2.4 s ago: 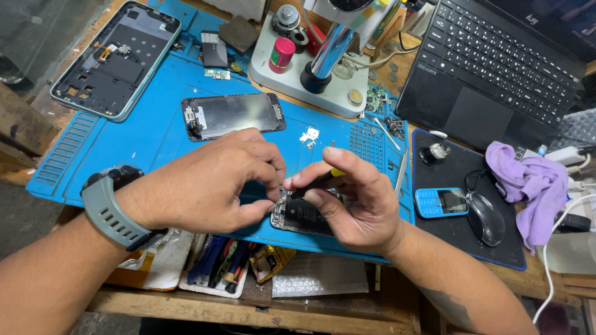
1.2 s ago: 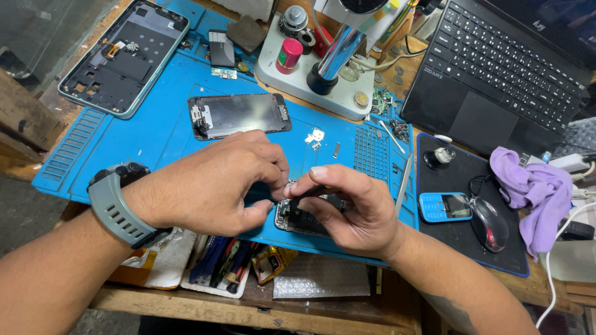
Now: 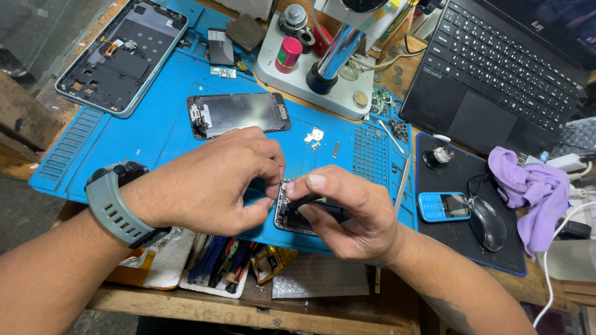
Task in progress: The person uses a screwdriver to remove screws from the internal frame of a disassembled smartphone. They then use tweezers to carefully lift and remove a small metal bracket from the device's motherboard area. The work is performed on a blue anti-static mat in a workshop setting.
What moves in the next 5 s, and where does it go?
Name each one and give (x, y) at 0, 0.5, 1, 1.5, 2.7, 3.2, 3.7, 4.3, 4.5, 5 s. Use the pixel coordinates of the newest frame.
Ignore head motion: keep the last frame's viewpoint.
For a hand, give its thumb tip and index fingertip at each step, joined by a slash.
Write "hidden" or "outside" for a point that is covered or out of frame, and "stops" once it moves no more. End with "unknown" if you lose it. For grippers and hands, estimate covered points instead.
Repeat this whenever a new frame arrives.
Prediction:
black screwdriver with yellow cap: (305, 199) (305, 197) (317, 191) (361, 155) (301, 201) (296, 200) (290, 206) (287, 209) stops
left hand: (267, 207)/(266, 198) (279, 217)/(283, 205) (276, 209)/(280, 197) (285, 195)/(278, 186) (270, 234)/(284, 183) (270, 225)/(284, 184) (265, 228)/(286, 183) stops
right hand: (303, 211)/(311, 180) (310, 206)/(314, 173) (313, 204)/(331, 159) (353, 167)/(398, 123) (295, 214)/(313, 177) (293, 211)/(309, 174) (285, 218)/(307, 188) (287, 220)/(294, 207) (297, 218)/(290, 211) (296, 209)/(297, 197)

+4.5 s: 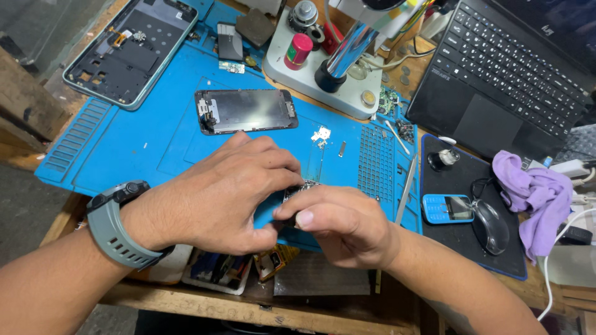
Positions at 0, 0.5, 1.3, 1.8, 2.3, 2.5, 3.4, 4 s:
black screwdriver with yellow cap: (292, 221) (294, 217) (299, 218) (300, 219) (319, 205) (367, 179) (324, 213) (312, 212)
left hand: (269, 229)/(294, 187) (271, 229)/(293, 189) (270, 220)/(281, 213) (283, 230)/(282, 219) (284, 230)/(284, 215) (293, 213)/(290, 202) (285, 206)/(294, 174) (271, 233)/(287, 185)
right hand: (306, 222)/(302, 217) (305, 213)/(308, 202) (297, 237)/(308, 214) (300, 242)/(311, 216) (325, 216)/(344, 179) (361, 189)/(412, 148) (320, 218)/(344, 200) (311, 217)/(330, 199)

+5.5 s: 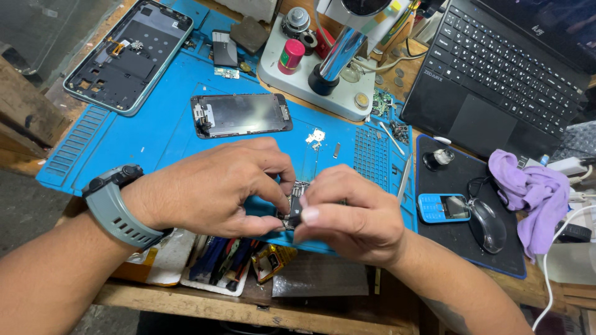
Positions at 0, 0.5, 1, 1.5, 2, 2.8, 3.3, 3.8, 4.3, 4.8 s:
black screwdriver with yellow cap: (295, 218) (294, 219) (292, 218) (317, 207) (302, 212) (291, 217) (287, 218) (290, 220) (297, 218) (307, 212)
left hand: (275, 230)/(277, 214) (273, 233)/(277, 216) (275, 231)/(283, 216) (276, 191)/(274, 182) (270, 202)/(267, 195) (264, 228)/(259, 211) (268, 234)/(266, 220) (270, 227)/(276, 215) (278, 231)/(280, 219) (276, 231)/(280, 222)
right hand: (294, 239)/(299, 212) (291, 240)/(295, 219) (298, 227)/(298, 205) (317, 219)/(338, 184) (302, 219)/(313, 199) (301, 220)/(303, 204) (300, 218)/(300, 206) (304, 224)/(300, 212) (300, 219)/(303, 198) (296, 236)/(298, 225)

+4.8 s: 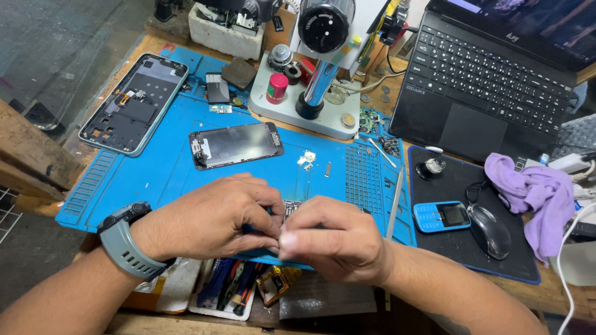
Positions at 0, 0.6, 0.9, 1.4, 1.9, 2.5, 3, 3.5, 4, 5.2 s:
black screwdriver with yellow cap: (290, 229) (299, 221) (304, 217) (369, 163) (379, 142) (407, 159) (414, 172) (387, 180) (400, 171) (409, 174)
opened smartphone body with battery: (293, 210) (293, 210) (293, 210) (293, 210) (293, 210) (329, 226) (328, 224) (325, 225) (322, 224) (316, 226)
left hand: (269, 250)/(272, 242) (273, 248)/(278, 242) (275, 242)/(281, 234) (271, 212)/(267, 202) (307, 170)/(307, 170) (308, 257)/(327, 177) (303, 257)/(317, 173) (300, 259)/(304, 169) (298, 256)/(304, 167) (295, 259)/(293, 164)
right hand: (284, 252)/(278, 241) (298, 236)/(291, 214) (310, 226)/(320, 193) (372, 169)/(414, 137) (378, 145)/(400, 101) (411, 171)/(413, 134) (407, 167)/(406, 156) (386, 178)/(384, 168) (398, 165)/(390, 151) (392, 167)/(399, 154)

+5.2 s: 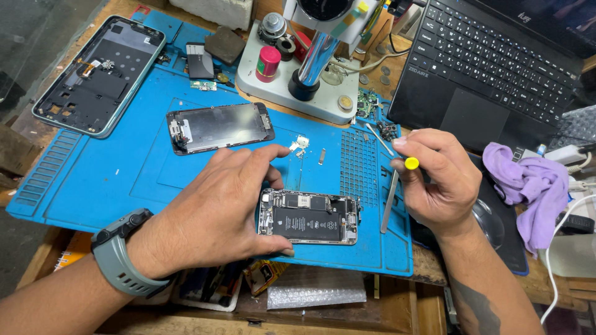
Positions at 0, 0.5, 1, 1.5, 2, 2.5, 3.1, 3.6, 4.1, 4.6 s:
black screwdriver with yellow cap: (410, 165) (413, 168) (400, 177) (382, 163) (343, 150) stops
metal tweezers: (389, 201) (389, 201) (389, 201) (389, 201) (389, 201) (392, 199) (381, 169) (397, 157) (370, 158) (328, 173)
opened smartphone body with battery: (308, 218) (308, 218) (308, 218) (314, 219) (314, 219) (313, 220) (312, 219) (313, 220) (322, 223) (318, 219)
left hand: (285, 253)/(285, 151) (272, 254)/(274, 162) (264, 251)/(271, 194) (270, 248)/(269, 192) (271, 245)/(283, 178) (273, 245)/(286, 176) (266, 245)/(283, 177) (272, 246)/(284, 176) (276, 240)/(268, 192) (264, 206)/(232, 211)
right hand: (392, 156)/(401, 143) (390, 160)/(402, 146) (382, 167)/(389, 155) (370, 171)/(368, 146) (396, 166)/(403, 159) (384, 207)/(390, 197) (379, 189)/(388, 171) (395, 170)/(394, 143) (350, 154)/(346, 143) (335, 179)/(337, 164)

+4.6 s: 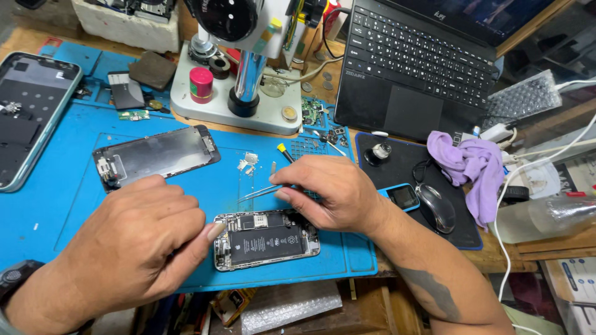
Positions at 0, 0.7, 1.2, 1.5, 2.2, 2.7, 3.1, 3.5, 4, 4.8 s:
metal tweezers: (264, 192) (233, 211) (232, 215) (231, 214) (232, 215) (235, 216) (235, 215) (234, 216) (234, 216) (231, 226)
left hand: (211, 234)/(177, 246) (214, 270)/(194, 222) (214, 276)/(190, 232) (214, 274)/(188, 233) (212, 278)/(186, 238) stops
right hand: (279, 194)/(277, 180) (271, 203)/(271, 189) (267, 210)/(266, 198) (266, 211)/(265, 199) (265, 215)/(264, 204) (270, 217)/(266, 205) (273, 218)/(264, 208) (273, 217)/(264, 208) (273, 214)/(265, 208) (265, 224)/(264, 211)

